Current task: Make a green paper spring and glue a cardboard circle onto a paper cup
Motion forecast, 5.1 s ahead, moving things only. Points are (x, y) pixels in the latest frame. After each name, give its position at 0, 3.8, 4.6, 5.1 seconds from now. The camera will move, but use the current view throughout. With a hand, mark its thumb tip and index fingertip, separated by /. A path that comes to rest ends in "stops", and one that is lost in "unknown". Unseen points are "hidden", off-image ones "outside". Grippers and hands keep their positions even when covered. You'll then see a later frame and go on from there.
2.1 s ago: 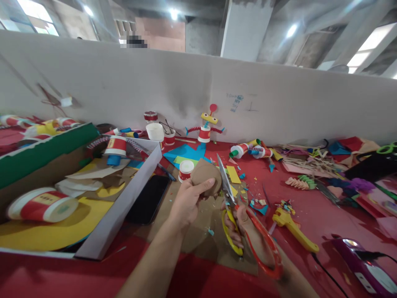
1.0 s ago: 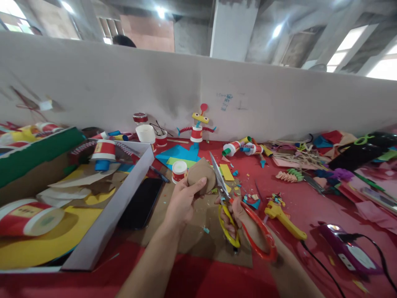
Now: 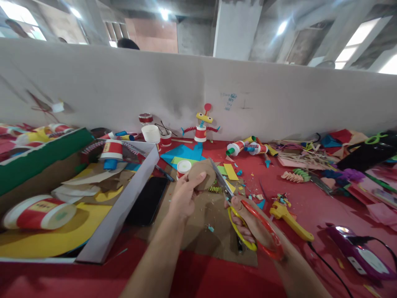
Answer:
brown cardboard circle: (202, 175) (206, 183) (201, 185) (196, 184)
left hand: (207, 174)/(204, 170) (216, 183)/(214, 180) (210, 188)/(208, 182) (205, 183)/(204, 177)
right hand: (231, 197)/(226, 206) (269, 230)/(245, 234) unknown

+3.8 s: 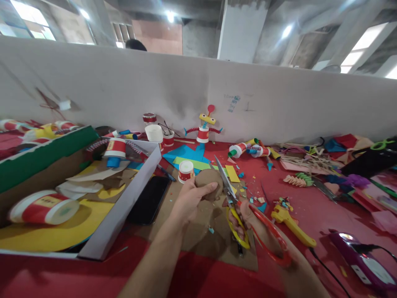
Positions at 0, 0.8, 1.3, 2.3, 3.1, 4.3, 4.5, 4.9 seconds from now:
scissors with red and yellow handles: (238, 207) (239, 204) (240, 202) (247, 188) (247, 189) (250, 192) stops
brown cardboard circle: (208, 184) (203, 185) (198, 184) (199, 185) hidden (212, 222) stops
curved brown cardboard scrap: hidden (205, 206) (204, 206) (181, 262) outside hidden hidden hidden
small blue paper scrap: (212, 230) (212, 230) (212, 230) (212, 230) (212, 230) (242, 259) (246, 279) (246, 279)
left hand: (218, 184)/(216, 181) (211, 188)/(210, 182) (207, 183)/(206, 178) (202, 184)/(203, 180) outside (190, 191)/(190, 186) (189, 191)/(190, 190) (214, 239)/(214, 230)

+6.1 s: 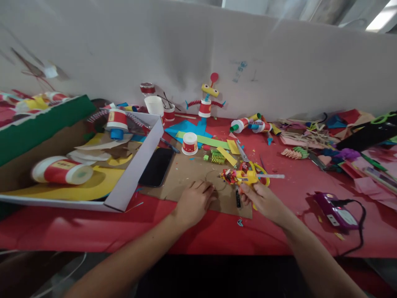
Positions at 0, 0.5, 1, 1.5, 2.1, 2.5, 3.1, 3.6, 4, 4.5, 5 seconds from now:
yellow hot glue gun: (246, 176) (237, 171) (236, 167) (237, 165) (239, 166) (241, 166) (245, 167) (249, 171) (250, 175) (252, 179) (251, 182)
right hand: (242, 183)/(241, 193) (232, 176)/(233, 186) (230, 173)/(238, 185) (232, 171)/(238, 183) (234, 172)/(242, 184) (236, 172)/(245, 185) (241, 174)/(252, 187) (245, 177)/(255, 190) (246, 181)/(258, 195) (248, 185)/(262, 199) (248, 188)/(262, 201)

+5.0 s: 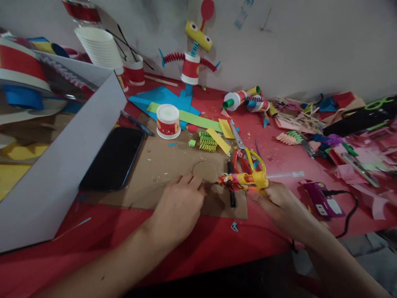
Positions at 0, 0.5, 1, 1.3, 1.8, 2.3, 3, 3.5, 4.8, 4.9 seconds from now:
yellow hot glue gun: (252, 180) (254, 171) (255, 166) (235, 161) (230, 160) (229, 162) (228, 166) (230, 171) (241, 182) (242, 182)
left hand: (201, 193)/(202, 191) (202, 194)/(202, 191) (193, 191)/(192, 192) (197, 204)/(200, 185) (195, 203)/(201, 186) (195, 205)/(201, 187) (194, 206)/(202, 195) (192, 211)/(202, 207) stops
right hand: (248, 188)/(265, 206) (248, 179)/(266, 196) (249, 176)/(255, 192) (227, 171)/(229, 181) (225, 168)/(228, 179) (222, 170)/(229, 182) (222, 175)/(241, 190) (223, 181)/(239, 197) (236, 192)/(251, 209) (238, 192)/(251, 208)

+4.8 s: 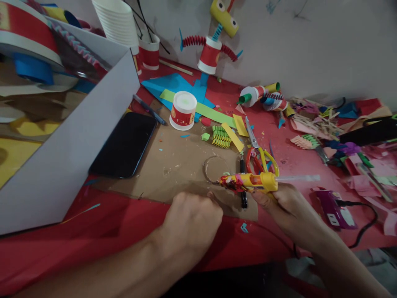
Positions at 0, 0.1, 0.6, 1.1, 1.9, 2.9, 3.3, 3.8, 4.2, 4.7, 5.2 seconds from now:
yellow hot glue gun: (259, 182) (260, 182) (264, 182) (266, 183) (270, 178) (275, 176) (267, 175) (298, 164) (293, 168) (291, 172) (291, 172)
short red and white paper cup: (184, 111) (184, 111) (184, 111) (184, 111) (184, 111) (184, 111) (184, 111) (183, 107) (199, 111) (241, 158) (228, 164)
left hand: (201, 204)/(209, 202) (201, 205)/(209, 201) (198, 206)/(209, 205) (199, 205)/(208, 205) (201, 204)/(208, 203) (202, 183)/(212, 186) (218, 173)/(220, 176) (198, 120)/(190, 70) (205, 117)/(192, 70) (198, 127)/(192, 104) (166, 118)/(157, 103)
right hand: (253, 192)/(267, 212) (255, 193)/(267, 211) (258, 193)/(274, 214) (261, 194)/(277, 213) (267, 187)/(287, 209) (276, 186)/(296, 208) (267, 185)/(279, 204) (301, 172)/(303, 170) (292, 171)/(303, 150) (240, 167)/(251, 137) (223, 174)/(230, 142)

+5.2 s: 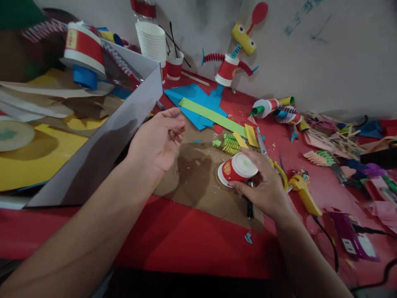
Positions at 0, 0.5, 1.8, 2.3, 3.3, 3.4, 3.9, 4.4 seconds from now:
short red and white paper cup: (237, 171) (235, 171) (238, 171) (236, 171) (236, 156) (230, 147) (234, 155) (235, 156)
left hand: (186, 124)/(180, 110) (189, 126)/(182, 113) (233, 156)/(244, 152) (238, 171)/(249, 169) (239, 156)/(239, 136) (230, 141)/(231, 122) (225, 147)/(230, 135) (227, 149)/(230, 137)
right hand: (232, 180)/(241, 149) (230, 182)/(240, 153) (263, 169)/(250, 159) (254, 170)/(243, 165) (287, 161)/(283, 139) (279, 170)/(287, 135) (247, 181)/(273, 142) (247, 182)/(270, 145)

